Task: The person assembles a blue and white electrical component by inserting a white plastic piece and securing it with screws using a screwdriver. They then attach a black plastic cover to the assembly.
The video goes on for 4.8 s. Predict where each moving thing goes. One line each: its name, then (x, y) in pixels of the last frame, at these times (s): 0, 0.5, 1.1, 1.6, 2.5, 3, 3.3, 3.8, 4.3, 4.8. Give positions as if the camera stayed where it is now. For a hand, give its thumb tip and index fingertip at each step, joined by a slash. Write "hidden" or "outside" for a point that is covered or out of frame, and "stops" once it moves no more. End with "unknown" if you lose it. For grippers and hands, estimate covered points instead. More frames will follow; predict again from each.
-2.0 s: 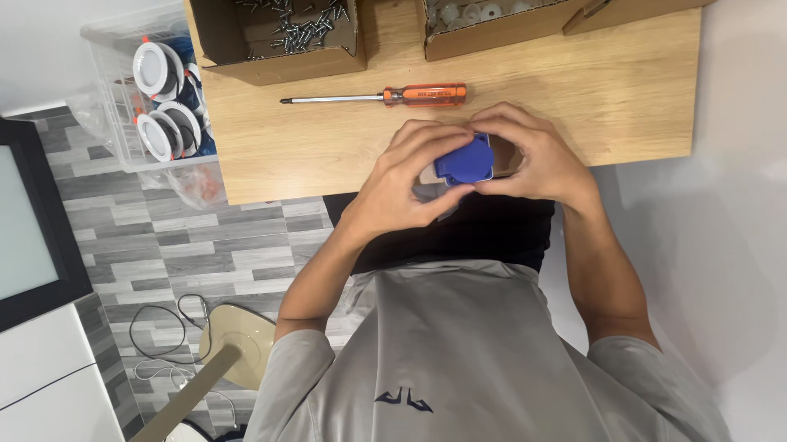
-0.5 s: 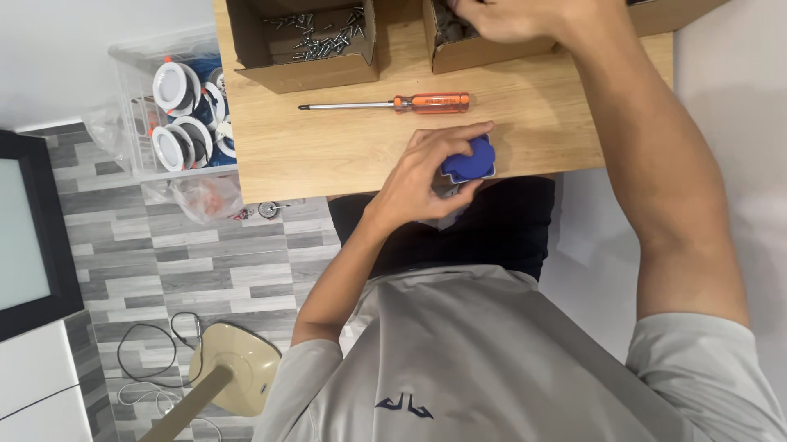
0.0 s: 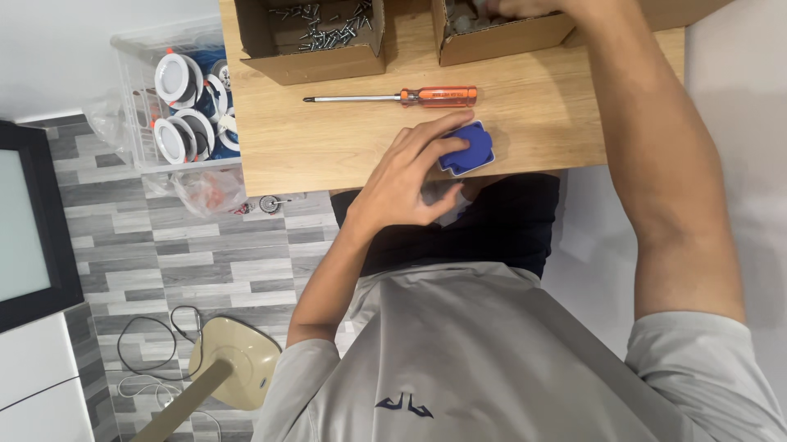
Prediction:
blue and white electrical socket: (465, 149) (475, 148) (482, 146) (486, 147) (474, 149) (465, 158) (463, 157) (468, 156) (427, 143) (414, 146)
small white plastic piece: hidden hidden (561, 124) (526, 162) (502, 160) (496, 155) (491, 147) hidden hidden hidden
left hand: (461, 185)/(472, 144) (469, 178)/(470, 142) (504, 185)/(487, 141) (491, 174)/(488, 143) (492, 174)/(468, 148) (488, 179)/(458, 161) (483, 176)/(457, 165) (473, 176)/(474, 179) (434, 167)/(432, 169) (433, 162)/(410, 151)

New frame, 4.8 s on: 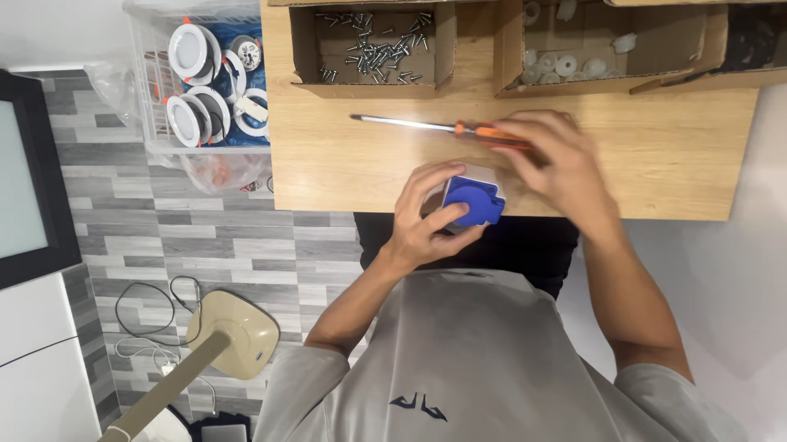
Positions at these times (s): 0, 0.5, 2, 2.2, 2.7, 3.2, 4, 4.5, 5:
blue and white electrical socket: (472, 199) (482, 186) (486, 186) (486, 186) (486, 186) (486, 186) (489, 180) stops
orange-handled screwdriver: (450, 128) (556, 50) (621, 155) (618, 161) (611, 177) (609, 179) (597, 129) (563, 137) (562, 131)
small silver screw: hidden hidden (456, 142) (458, 155) (452, 178) (453, 182) (524, 176) stops
left hand: (488, 215)/(471, 207) (501, 198)/(479, 183) (446, 172)/(431, 137) (461, 173)/(455, 145) (450, 185)/(448, 177) (452, 187)/(455, 178) (516, 205)/(500, 154) stops
right hand: (498, 146)/(496, 126) (643, 92)/(674, 60) (751, 162)/(745, 151) (743, 167)/(738, 158) (733, 179)/(726, 168) (726, 196)/(733, 172) (694, 100)/(652, 101) (610, 124)/(611, 117) (543, 158)/(604, 123)

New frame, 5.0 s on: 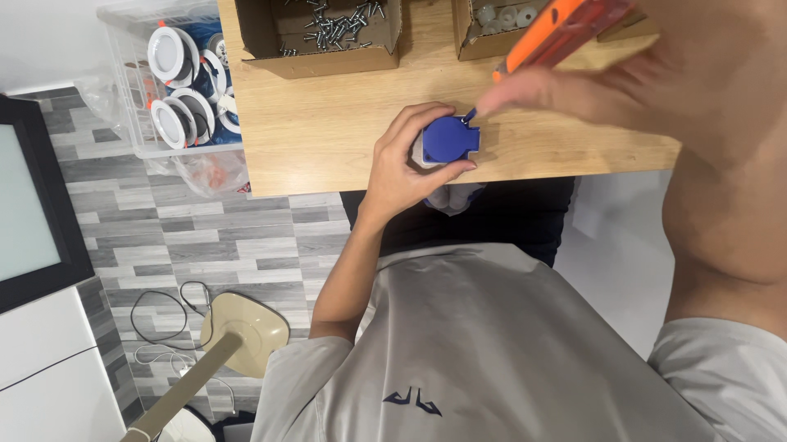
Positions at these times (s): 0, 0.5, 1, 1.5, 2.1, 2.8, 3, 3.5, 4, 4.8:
orange-handled screwdriver: (505, 74) (505, 78) (500, 89) (501, 81) (492, 105) (487, 105) (488, 104) (490, 98) (494, 102) (492, 104)
right hand: (479, 99)/(536, 52) (490, 88)/(514, 70) (488, 114)/(521, 70) (473, 117)/(513, 92) (517, 110)/(485, 29) (471, 138)/(482, 24) (520, 103)/(467, 29) (438, 137)/(489, 28) (527, 103)/(474, 51) (531, 107)/(473, 49)

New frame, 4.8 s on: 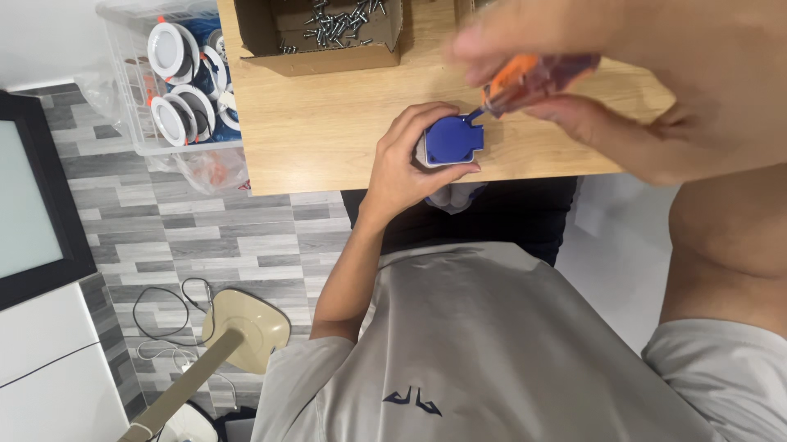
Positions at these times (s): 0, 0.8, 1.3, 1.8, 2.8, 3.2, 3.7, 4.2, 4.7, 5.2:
orange-handled screwdriver: (493, 101) (491, 95) (487, 97) (475, 95) outside (465, 4) (555, 111) (571, 134) (578, 139) (590, 144)
small silver screw: hidden hidden hidden hidden hidden hidden (375, 114) (403, 134) (408, 149) (423, 159)
left hand: (480, 172)/(454, 112) (481, 169)/(456, 111) (485, 163)/(454, 112) (489, 151)/(443, 116) (486, 159)/(450, 114) (451, 160)/(422, 108) (385, 121)/(374, 91) (400, 138)/(398, 133) (409, 154)/(404, 153) (425, 162)/(422, 159)
right hand: (533, 103)/(474, 43) (506, 110)/(465, 30) (487, 124)/(476, 66) (455, 98)/(514, 48) (391, 13)/outside (540, 21)/outside (658, 117)/(708, 94) (676, 141)/(718, 117) (685, 141)/(724, 116) (704, 146)/(688, 113)

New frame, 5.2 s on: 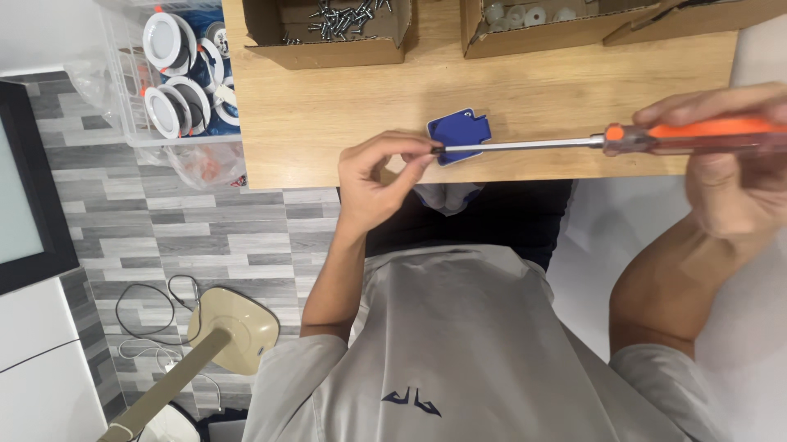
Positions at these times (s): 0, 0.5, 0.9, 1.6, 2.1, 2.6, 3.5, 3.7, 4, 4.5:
orange-handled screwdriver: (599, 141) (609, 120) (565, 112) (540, 123) (535, 134) (536, 130) (533, 126) (529, 137) stops
small silver screw: (432, 151) (492, 153) (484, 144) stops
left hand: (432, 155)/(430, 152) (483, 170)/(474, 127) (485, 162)/(479, 115) (480, 158)/(477, 113) stops
right hand: (713, 144)/(697, 112) (726, 106)/(677, 45) (642, 100)/(662, 16) (590, 144)/(571, 37) (541, 174)/(600, 92) (585, 125)/(529, 90) (583, 109)/(543, 66) (555, 151)/(536, 105) (494, 138)/(576, 98) (578, 150)/(527, 118)

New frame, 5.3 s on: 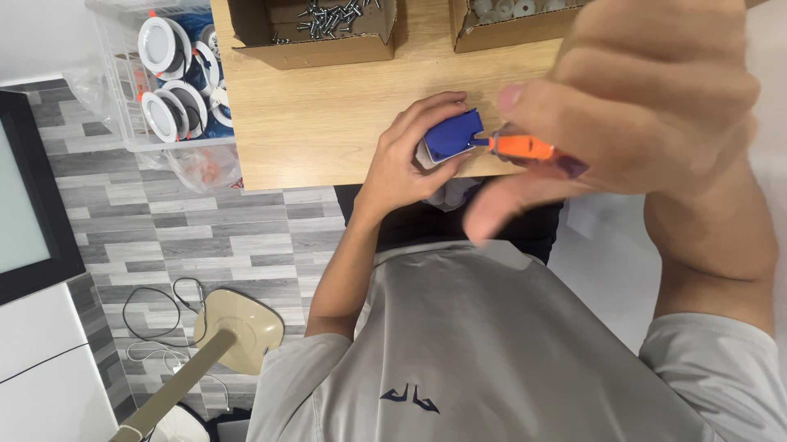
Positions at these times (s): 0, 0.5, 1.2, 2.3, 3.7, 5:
left hand: (466, 153)/(465, 109) (468, 152)/(466, 109) (469, 153)/(465, 108) (469, 154)/(466, 109) (469, 157)/(464, 110) (469, 173)/(464, 114)
right hand: (477, 243)/(518, 99) (516, 164)/(505, 69) (571, 133)/(498, 160) (484, 174)/(517, 104) (499, 165)/(492, 127) (514, 156)/(520, 90)

